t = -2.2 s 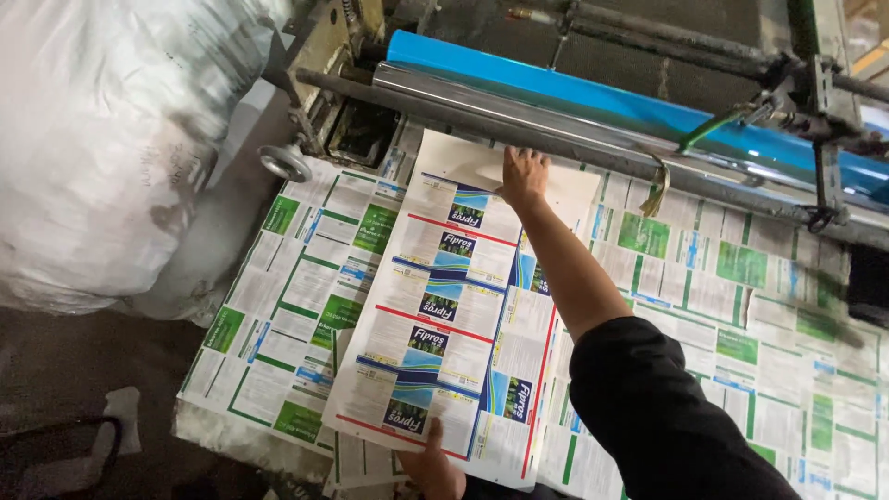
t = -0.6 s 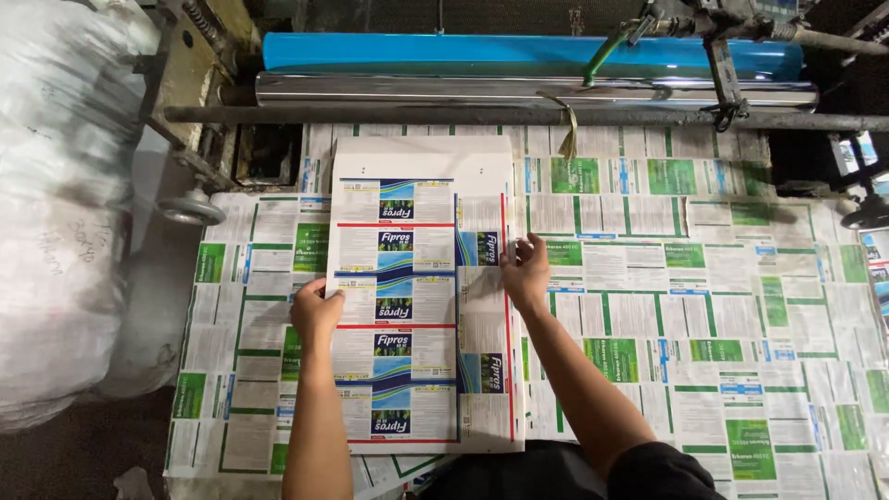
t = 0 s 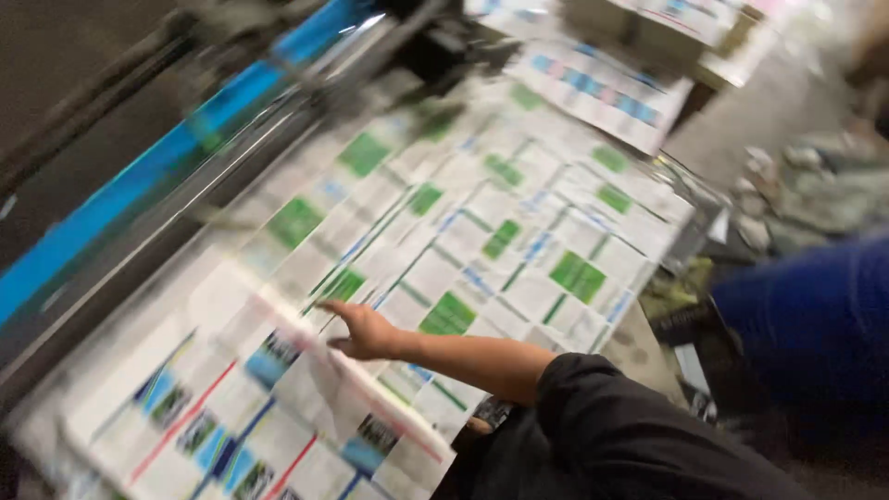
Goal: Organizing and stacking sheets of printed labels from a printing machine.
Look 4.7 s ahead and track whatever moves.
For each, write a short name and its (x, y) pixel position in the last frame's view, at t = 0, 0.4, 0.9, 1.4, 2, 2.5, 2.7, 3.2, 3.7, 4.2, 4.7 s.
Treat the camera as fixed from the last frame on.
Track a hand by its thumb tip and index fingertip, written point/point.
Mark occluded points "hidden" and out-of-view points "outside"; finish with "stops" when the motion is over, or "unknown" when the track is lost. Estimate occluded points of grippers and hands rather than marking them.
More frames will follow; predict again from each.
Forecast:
fanned stack of printed Fipros label sheets: (250, 403) (381, 271) hidden hidden hidden hidden hidden hidden hidden hidden hidden
stack of yellow-backed Fipros label sheets: (600, 92) (600, 92) (600, 92) (565, 81) (597, 69) (603, 65) (607, 75) (652, 71) (659, 97) (625, 97) (620, 101)
right hand: (335, 337)/(327, 295) (728, 221)/(733, 212) (843, 232)/(847, 225) (824, 237)/(825, 235) (804, 104)/(798, 103) (794, 61)/(784, 61) (792, 64)/(780, 64) (736, 57)/(720, 85) (714, 95)/(707, 106) (698, 81)/(688, 77) (684, 91)/(684, 86)

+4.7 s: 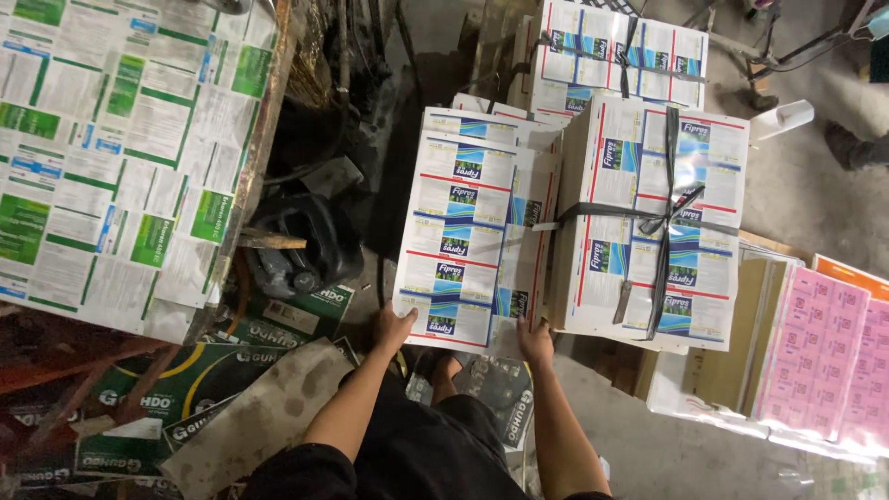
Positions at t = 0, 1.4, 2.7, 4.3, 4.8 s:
stack of yellow-backed Fipros label sheets: (471, 244) (483, 236) (476, 225) (139, 299) outside
left hand: (417, 308)/(406, 300) (423, 289)/(417, 285) (420, 281)/(424, 279) (150, 401)/(149, 340) outside

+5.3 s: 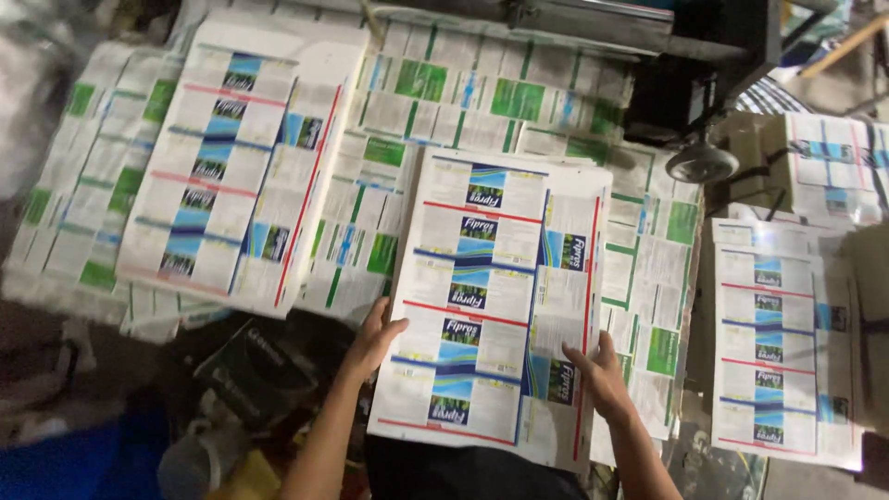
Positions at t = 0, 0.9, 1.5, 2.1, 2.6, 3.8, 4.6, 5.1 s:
stack of yellow-backed Fipros label sheets: (496, 306) (532, 202) (483, 177) (472, 293) (502, 169) (468, 319) (451, 258) (446, 252)
left hand: (403, 320)/(396, 303) (374, 234)/(358, 194) (334, 194)/(316, 121) (337, 192)/(332, 172) (337, 194)/(324, 165) (371, 222)/(352, 203) (400, 207)/(375, 193) (351, 367)/(354, 374)
right hand: (568, 347)/(574, 335) (567, 307)/(622, 295) (596, 263)/(645, 231) (610, 242)/(634, 242) (618, 251)/(666, 239) (590, 228)/(630, 214) (521, 230)/(533, 232) (511, 244)/(524, 245)

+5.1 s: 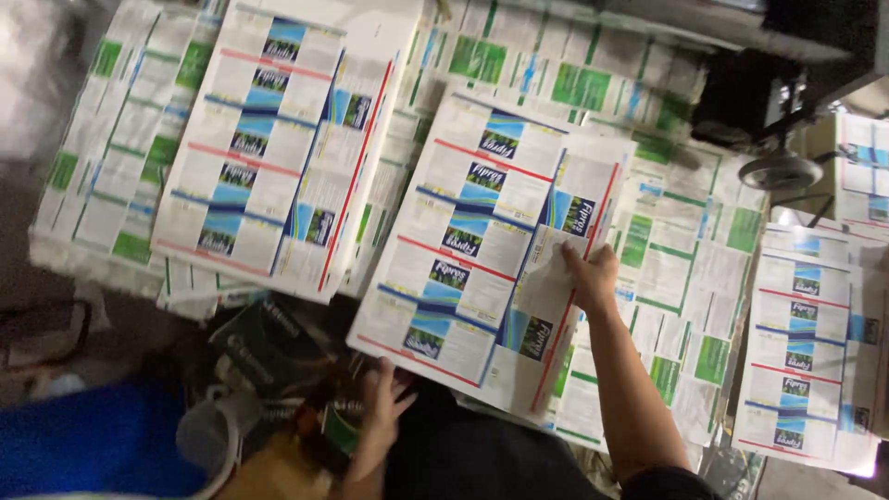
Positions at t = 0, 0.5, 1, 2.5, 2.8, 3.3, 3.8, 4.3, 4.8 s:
stack of yellow-backed Fipros label sheets: (493, 250) (484, 322) (477, 356) (552, 250) (510, 308) (511, 307) (502, 313) stops
left hand: (395, 362)/(394, 366) (416, 402)/(379, 384) (391, 423)/(355, 399) (404, 343)/(384, 325) (410, 358)/(397, 345) (412, 376)/(401, 364) (416, 390)/(408, 375) (416, 391)/(415, 385) (411, 393)/(410, 387)
right hand: (564, 247)/(575, 248) (568, 347)/(571, 344) (577, 272)/(614, 262) (706, 258)/(736, 240) (614, 230)/(625, 218) (613, 225)/(618, 229) (609, 219)/(618, 216) (613, 222)/(623, 220) (613, 225)/(621, 224)

